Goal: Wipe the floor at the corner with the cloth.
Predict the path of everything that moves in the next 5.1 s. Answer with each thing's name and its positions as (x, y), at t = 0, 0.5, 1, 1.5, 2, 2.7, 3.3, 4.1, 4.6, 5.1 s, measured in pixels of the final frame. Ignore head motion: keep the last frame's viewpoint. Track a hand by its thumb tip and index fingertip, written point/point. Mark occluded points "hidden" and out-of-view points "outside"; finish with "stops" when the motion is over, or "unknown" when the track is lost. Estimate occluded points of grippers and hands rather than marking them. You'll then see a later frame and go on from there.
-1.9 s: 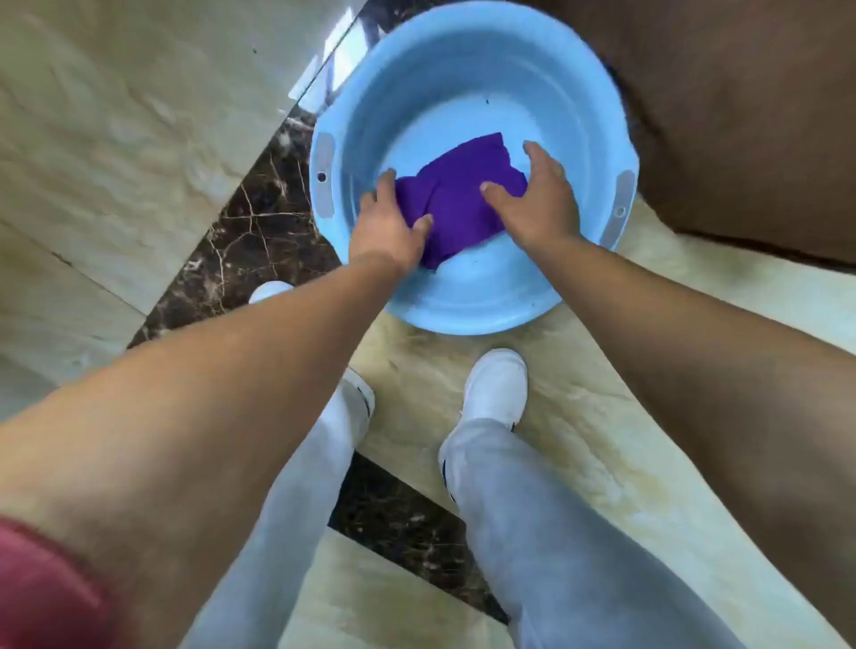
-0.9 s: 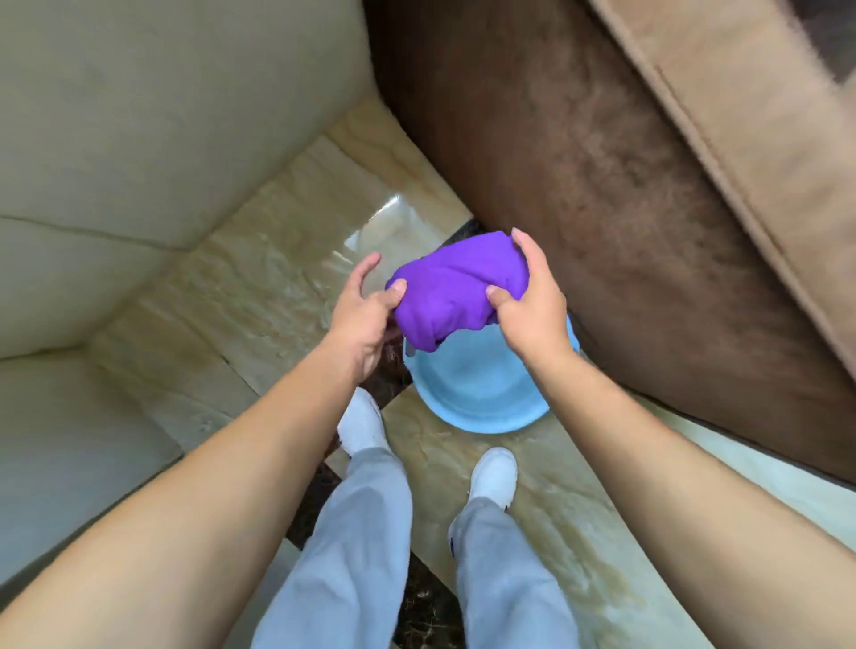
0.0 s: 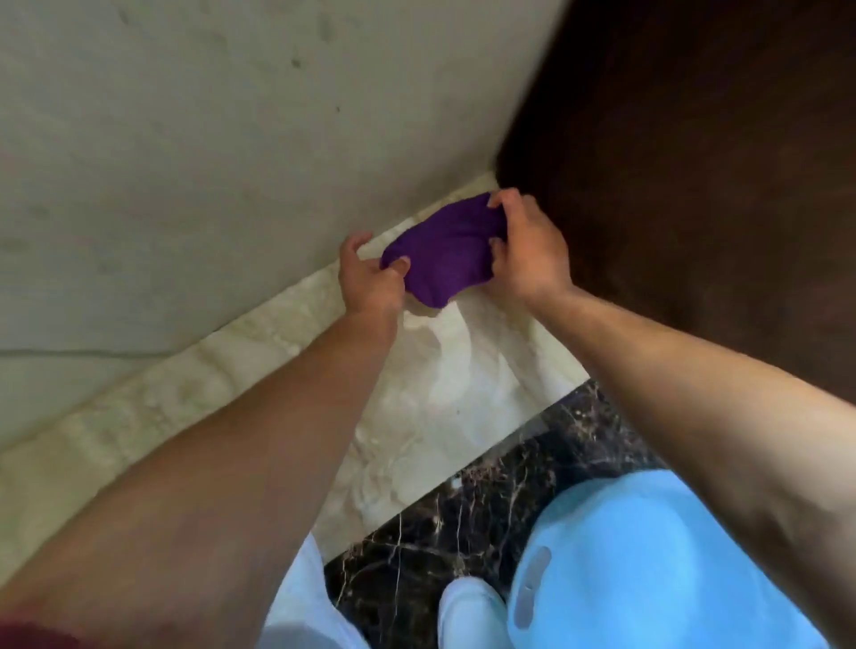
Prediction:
purple cloth: (448, 246) (441, 224) (431, 222) (457, 216) (340, 280) (267, 322) (427, 235) (320, 300) (417, 234) (221, 361)
left hand: (409, 265)/(373, 235) (356, 316)/(313, 285) (315, 389)/(251, 347) (269, 451)/(200, 372) (285, 452)/(210, 382) (274, 456)/(207, 394) (226, 483)/(152, 419) (231, 482)/(157, 412) (227, 481)/(149, 414) (225, 481)/(146, 419)
right hand: (502, 246)/(494, 207) (409, 261)/(424, 224) (396, 261)/(417, 226) (449, 241)/(461, 196) (316, 319)/(327, 276) (247, 363)/(258, 317) (395, 263)/(423, 218) (319, 336)/(318, 289) (395, 265)/(412, 226) (228, 401)/(218, 356)

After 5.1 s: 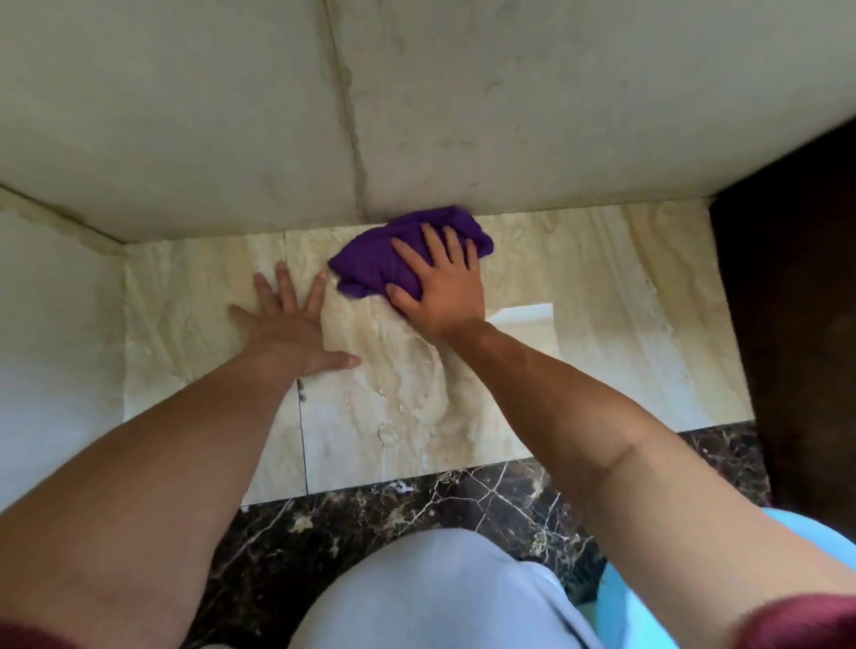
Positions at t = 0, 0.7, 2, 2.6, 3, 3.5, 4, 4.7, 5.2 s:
purple cloth: (408, 252) (399, 243) (195, 262) (157, 340) (148, 283) (152, 326) (148, 406) (145, 442) (117, 546)
left hand: (364, 361)/(319, 270) (324, 360)/(270, 302) (209, 523)/(148, 484) (254, 524)/(144, 506) (260, 524)/(149, 501) (253, 540)/(144, 502) (246, 544)/(146, 507) outside outside
right hand: (397, 290)/(403, 248) (362, 272)/(392, 236) (153, 312)/(171, 277) (173, 394)/(141, 369) (131, 313)/(131, 260) (148, 350)/(131, 282) (138, 449)/(131, 371) (152, 464)/(132, 392) (111, 596)/(118, 506)

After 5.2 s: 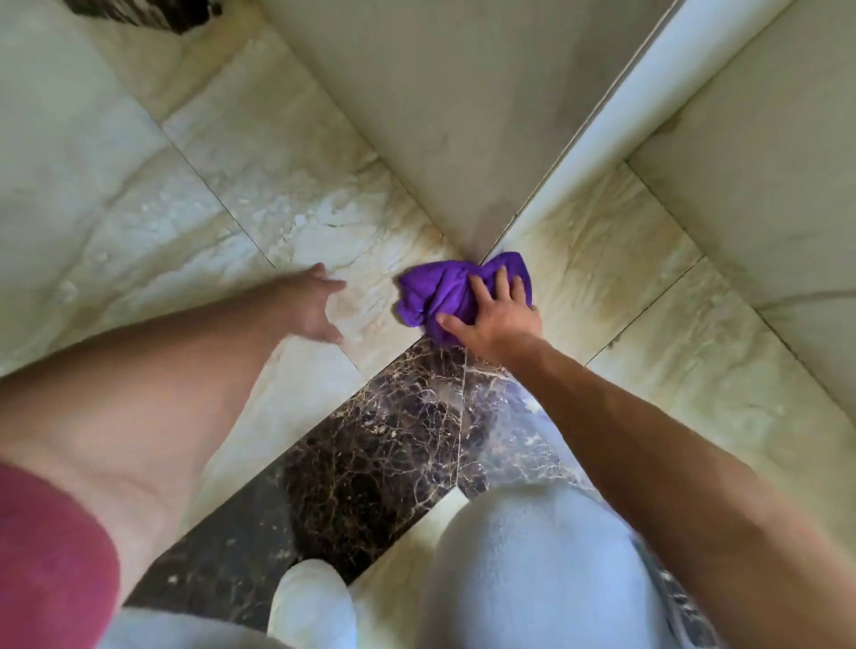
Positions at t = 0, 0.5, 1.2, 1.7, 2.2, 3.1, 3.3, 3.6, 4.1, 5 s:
purple cloth: (463, 293) (459, 286) (425, 244) (361, 169) (402, 216) (282, 76) (300, 97) (257, 58) (253, 29) (225, 40)
left hand: (343, 340)/(340, 268) (351, 326)/(346, 265) (286, 283)/(280, 208) (273, 297)/(260, 219) (241, 250)/(215, 173) (212, 224)/(169, 143) (166, 190)/(113, 108) (144, 185)/(110, 107) (139, 143)/(99, 59) (107, 123)/(61, 58)
right hand: (443, 313)/(475, 274) (437, 327)/(426, 293) (411, 292)/(409, 246) (343, 200)/(341, 164) (379, 249)/(381, 215) (265, 106)/(265, 68) (283, 126)/(283, 87) (239, 83)/(243, 42) (202, 38)/(230, 16) (194, 73)/(196, 51)

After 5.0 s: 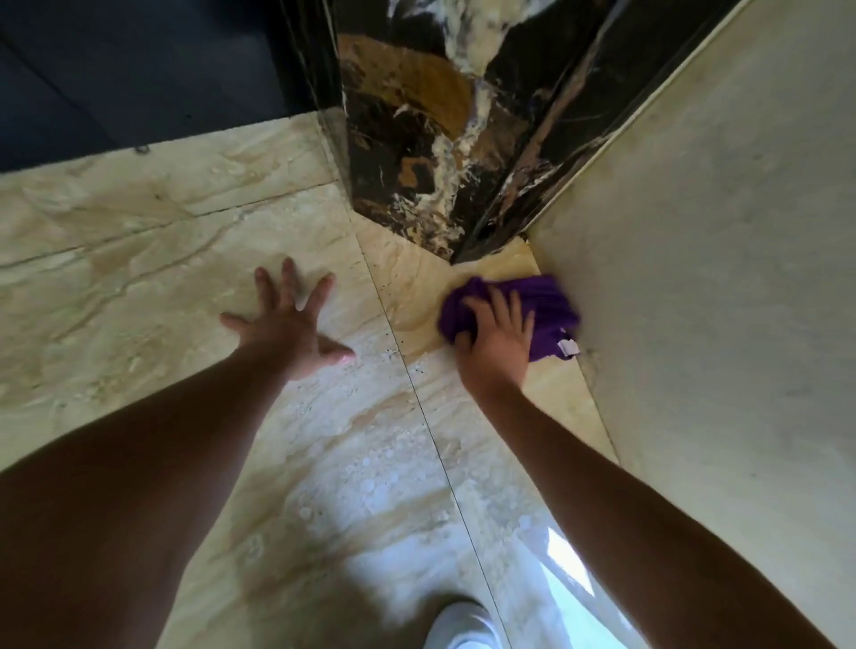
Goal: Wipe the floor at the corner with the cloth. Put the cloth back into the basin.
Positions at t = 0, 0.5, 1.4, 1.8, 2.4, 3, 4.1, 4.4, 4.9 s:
purple cloth: (510, 316) (484, 286) (376, 255) (441, 300) (380, 246) (469, 294) hidden hidden hidden
left hand: (356, 360)/(330, 273) (355, 356)/(328, 272) (332, 360)/(307, 283) (328, 369)/(294, 299) (327, 368)/(293, 296) (405, 266)/(372, 273) unknown
right hand: (465, 338)/(468, 304) (445, 291)/(500, 253) (337, 271)/(355, 230) (416, 327)/(435, 290) (368, 282)/(376, 241) (475, 319)/(469, 260) unknown

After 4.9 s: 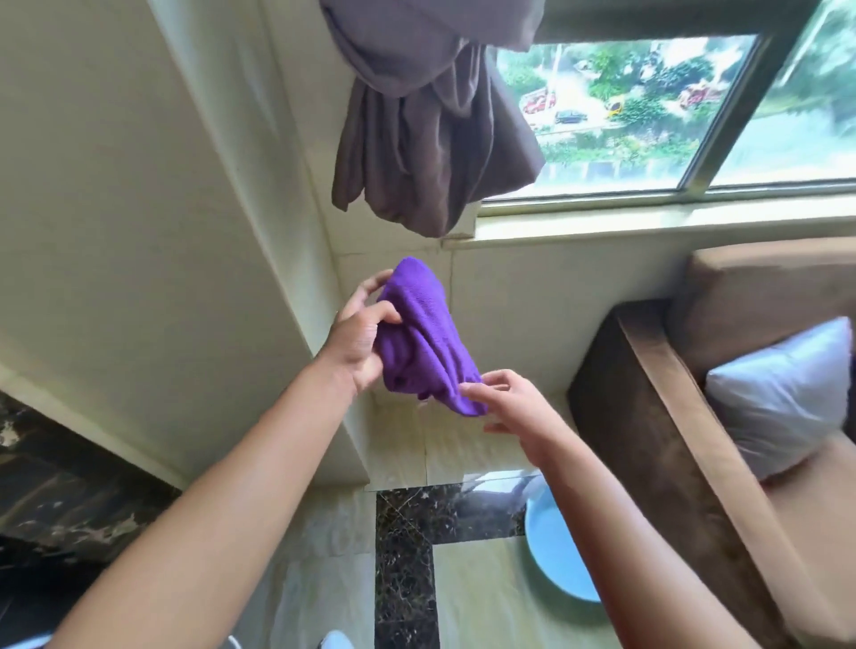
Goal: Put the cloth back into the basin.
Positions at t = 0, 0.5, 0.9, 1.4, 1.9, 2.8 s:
purple cloth: (424, 339) (572, 343) (664, 329) (634, 467) (598, 507) (572, 533)
left hand: (396, 324)/(398, 281) (531, 320)/(549, 291) (634, 317)/(627, 291) (617, 453)/(599, 422) (577, 494)/(579, 474) (555, 532)/(550, 503)
right hand: (455, 381)/(471, 384) (610, 333)/(601, 332) (706, 325)/(697, 327) (671, 457)/(664, 458) (630, 504)/(629, 496) (593, 532)/(599, 524)

